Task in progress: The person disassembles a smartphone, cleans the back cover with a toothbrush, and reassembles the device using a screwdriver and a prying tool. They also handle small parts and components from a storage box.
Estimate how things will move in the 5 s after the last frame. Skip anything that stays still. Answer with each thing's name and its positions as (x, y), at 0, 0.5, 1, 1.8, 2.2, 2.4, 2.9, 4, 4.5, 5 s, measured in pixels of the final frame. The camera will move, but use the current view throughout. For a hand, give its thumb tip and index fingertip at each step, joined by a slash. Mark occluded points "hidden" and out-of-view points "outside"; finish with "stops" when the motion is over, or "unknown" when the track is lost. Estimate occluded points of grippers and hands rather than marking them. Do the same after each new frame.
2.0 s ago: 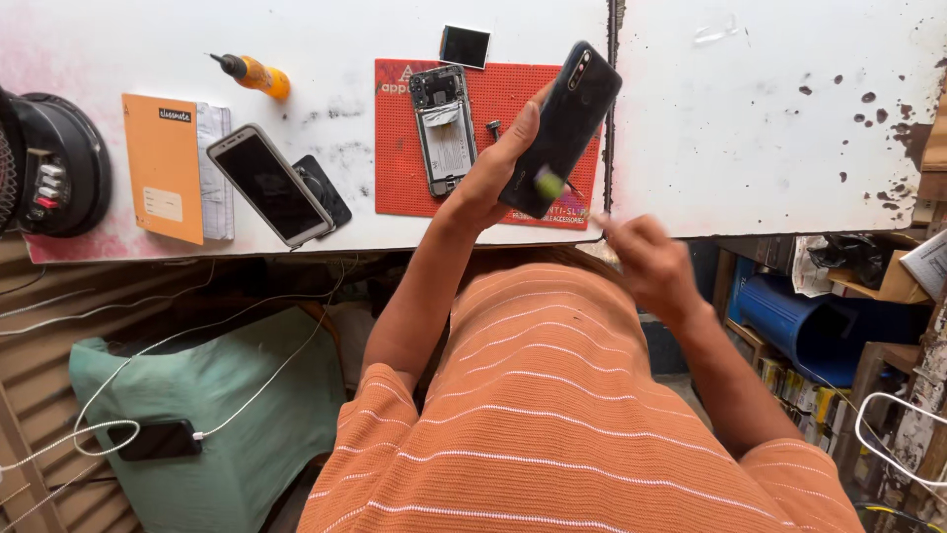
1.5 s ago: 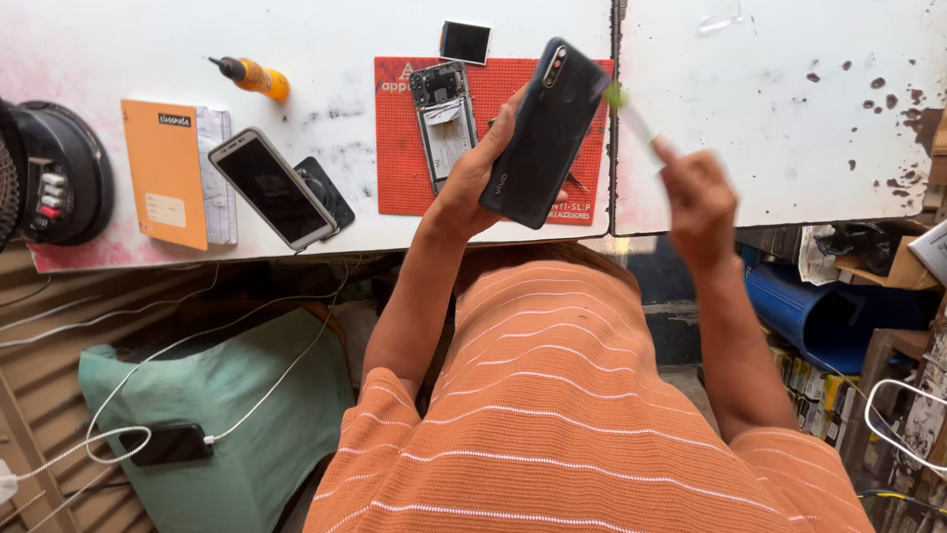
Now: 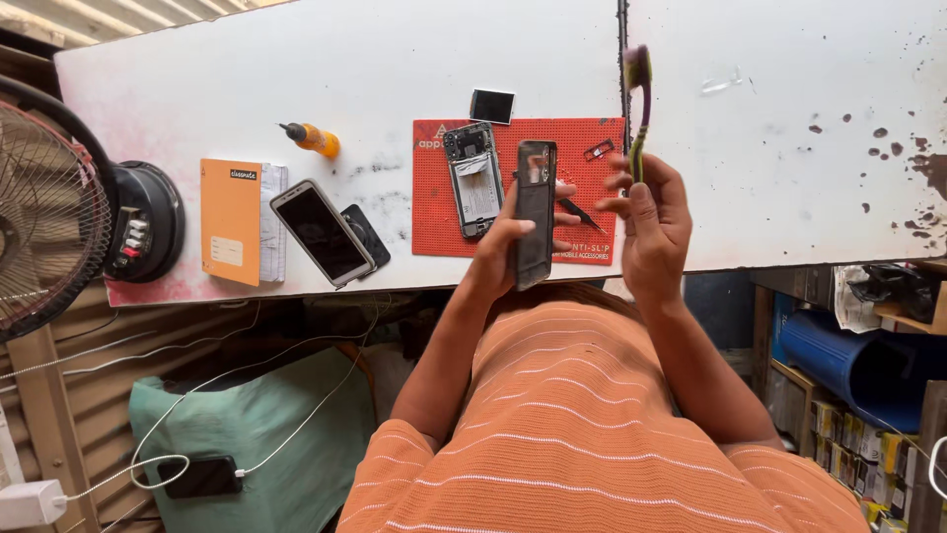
black phone back cover: (534, 212) (533, 214) (519, 182) (504, 158) (511, 168) (515, 172) (523, 187) (475, 216) (456, 205) (436, 191)
green and purple toothbrush: (639, 133) (602, 177) (549, 283) (569, 273) (603, 222) (606, 194) (614, 217) (654, 176) (657, 145) (657, 145)
left hand: (536, 227)/(546, 170) (504, 183)/(562, 194) (486, 162)/(545, 158) (470, 162)/(507, 124) (478, 150)/(526, 142) (479, 152)/(529, 150) (489, 158)/(542, 170) (437, 194)/(481, 186) (474, 210)/(441, 169) (444, 188)/(440, 155)
right hand: (637, 194)/(633, 164) (626, 214)/(596, 194) (573, 296)/(545, 268) (595, 275)/(576, 244) (609, 245)/(588, 218) (619, 226)/(593, 202) (649, 216)/(620, 199) (642, 207)/(635, 180) (502, 183)/(493, 161) (457, 159)/(450, 156)

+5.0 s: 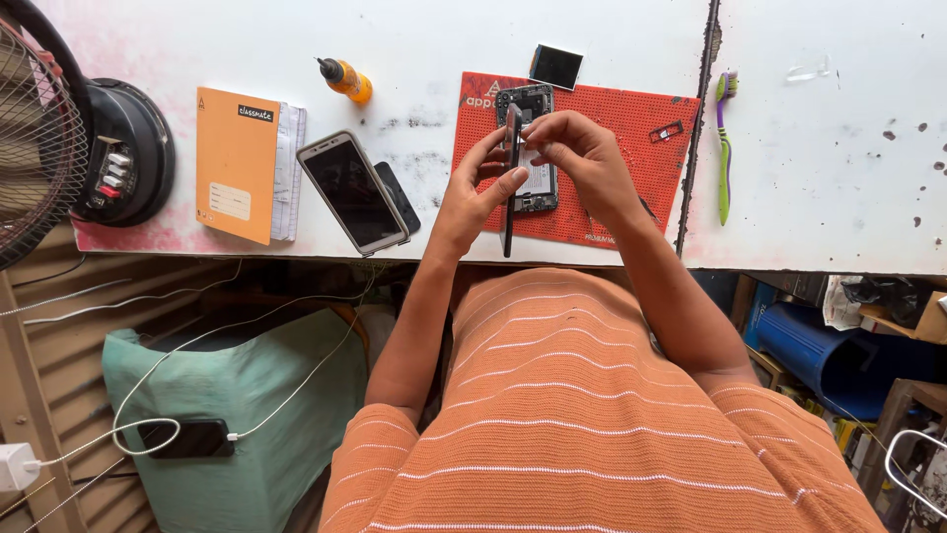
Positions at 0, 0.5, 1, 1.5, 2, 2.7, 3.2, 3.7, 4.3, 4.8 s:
black phone back cover: (511, 175) (513, 152) (505, 144) (491, 114) (472, 117) stops
left hand: (525, 174)/(510, 129) (539, 176)/(503, 107) (533, 150)/(481, 95) (534, 115)/(486, 49) (526, 101)/(532, 84) (519, 115)/(529, 97) (520, 109)/(522, 92) (526, 107)/(532, 95) (526, 110)/(534, 103) (519, 107)/(532, 99)
right hand: (545, 142)/(536, 137) (546, 113)/(539, 111) (538, 109)/(537, 98) (532, 94)/(533, 86) (535, 92)/(539, 84) (532, 84)/(529, 76) (532, 97)/(536, 88) (541, 102)/(546, 90) (541, 103)/(547, 95) (552, 107)/(544, 95)

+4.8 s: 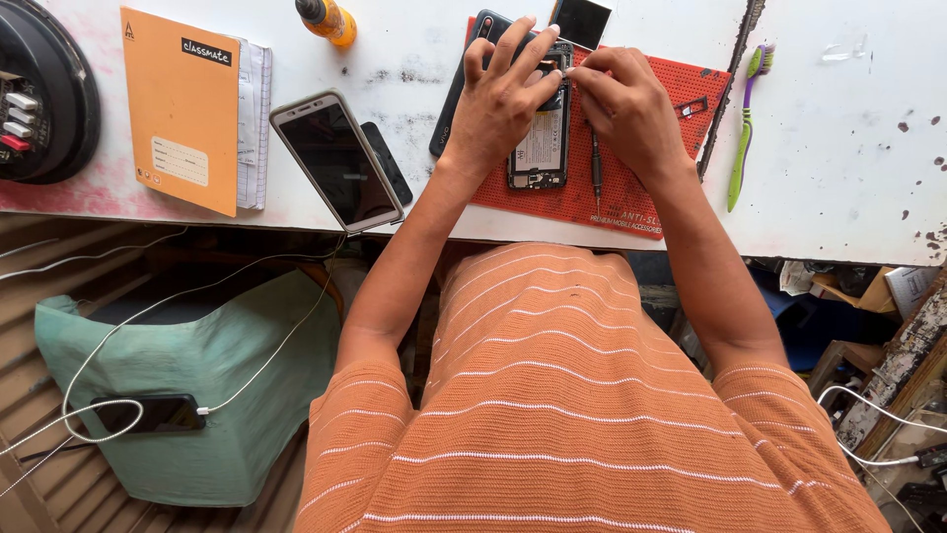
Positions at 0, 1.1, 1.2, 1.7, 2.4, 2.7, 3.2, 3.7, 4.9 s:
black phone back cover: (476, 86) (497, 84) (509, 85) (515, 99) (512, 95) (511, 91) (509, 89) (509, 90) (540, 108)
smartphone body with exposed internals: (542, 121) (542, 121) (542, 121) (542, 121) (542, 121) (542, 121) (542, 121) (542, 121) (556, 135)
left hand: (540, 82)/(555, 73) (526, 113)/(472, 37) (536, 112)/(475, 35) (551, 117)/(487, 50) (548, 109)/(555, 80) (549, 111)/(554, 78) (550, 110)/(554, 79) (548, 109)/(550, 72) (541, 108)/(506, 70)
right hand: (581, 88)/(575, 73) (572, 106)/(572, 83) (572, 108)/(573, 83) (574, 110)/(572, 81) (576, 97)/(574, 78) (585, 95)/(578, 77) (578, 99)/(567, 80) (580, 105)/(572, 84) (573, 109)/(584, 64)

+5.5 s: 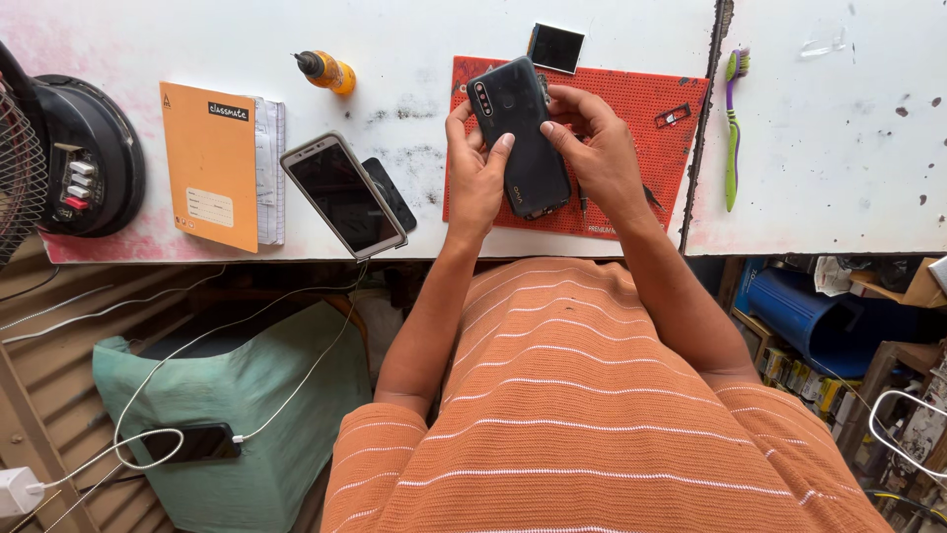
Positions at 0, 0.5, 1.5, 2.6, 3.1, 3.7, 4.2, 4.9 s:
black phone back cover: (519, 138) (524, 190) (550, 230) (578, 214) (590, 206) (581, 206) (545, 178) (575, 173)
smartphone body with exposed internals: (536, 133) (559, 194) hidden (558, 220) (565, 211) (572, 217) (542, 182) (572, 189)
left hand: (507, 137)/(476, 99) (507, 188)/(474, 128) (539, 221)/(517, 157) (568, 258)/(546, 162) (577, 260)/(552, 157) (588, 261)/(564, 155) (563, 214)/(488, 116) (512, 165)/(510, 131)
right hand: (546, 129)/(550, 91) (565, 181)/(565, 129) (585, 201)/(588, 162) (584, 224)/(586, 149) (593, 222)/(602, 146) (577, 228)/(586, 156) (559, 249)/(575, 194) (601, 230)/(635, 190)

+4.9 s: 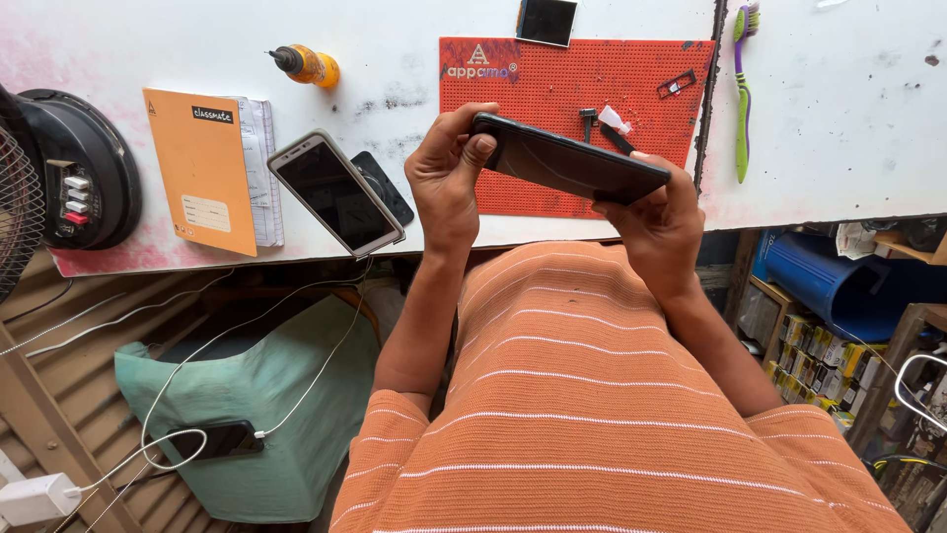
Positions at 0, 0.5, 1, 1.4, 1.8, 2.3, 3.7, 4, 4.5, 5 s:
black phone back cover: (570, 145) (589, 194) (576, 188) (578, 185) (558, 156) (576, 183) (572, 256) (579, 281) (587, 284) (583, 276)
smartphone body with exposed internals: (568, 163) (589, 198) (576, 194) (576, 193) (559, 172) (569, 170) (572, 254) (579, 279) (587, 282) (584, 272)
left hand: (498, 144)/(493, 106) (548, 205)/(543, 182) (547, 201)/(538, 179) (536, 198)/(527, 177) (514, 184)/(502, 160) (574, 189)/(579, 167) (563, 259)/(564, 242) (543, 294)/(539, 277) (562, 293)/(567, 277) (558, 285)/(561, 262)
right hand: (604, 203)/(638, 156) (606, 210)/(639, 153) (599, 204)/(622, 164) (630, 190)/(646, 169) (629, 181)/(642, 149) (616, 184)/(622, 174) (584, 262)/(590, 238) (613, 291)/(615, 265) (602, 297)/(607, 273) (619, 284)/(622, 250)

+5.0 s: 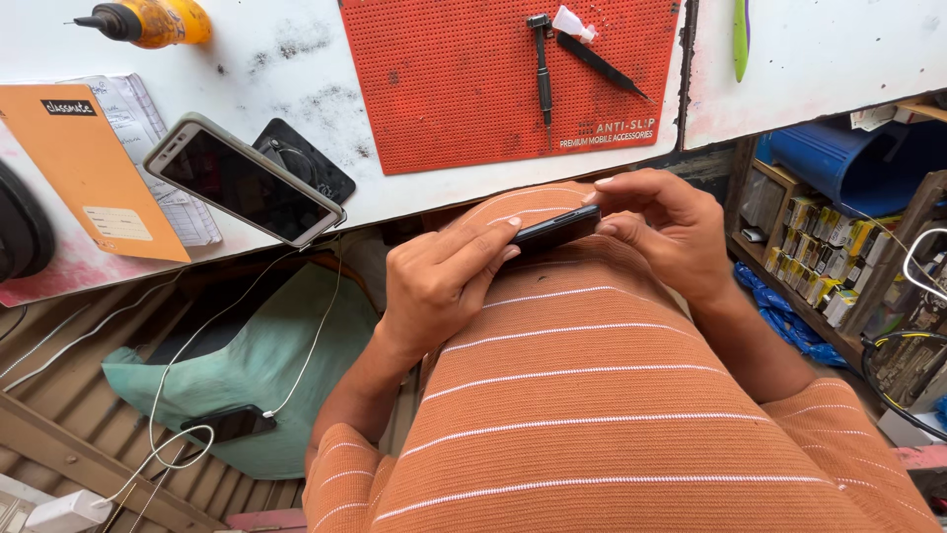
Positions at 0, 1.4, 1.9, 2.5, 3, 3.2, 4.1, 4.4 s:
black phone back cover: (550, 231) (504, 197) (522, 205) (524, 246) (538, 244) (537, 243) hidden hidden
smartphone body with exposed internals: (550, 225) (504, 195) (522, 203) (525, 234) (536, 232) (535, 227) (420, 75) (427, 85)
left hand: (519, 250)/(518, 224) (478, 224)/(466, 184) (488, 227)/(484, 202) (518, 244)/(518, 220) (503, 251)/(505, 219) (496, 247)/(497, 216) (431, 122)/(386, 80) (434, 133)/(385, 83)
right hand: (596, 230)/(596, 187) (566, 194)/(566, 168) (567, 206)/(574, 175) (541, 237)/(542, 217) (581, 222)/(582, 197) (577, 223)/(578, 187) outside outside

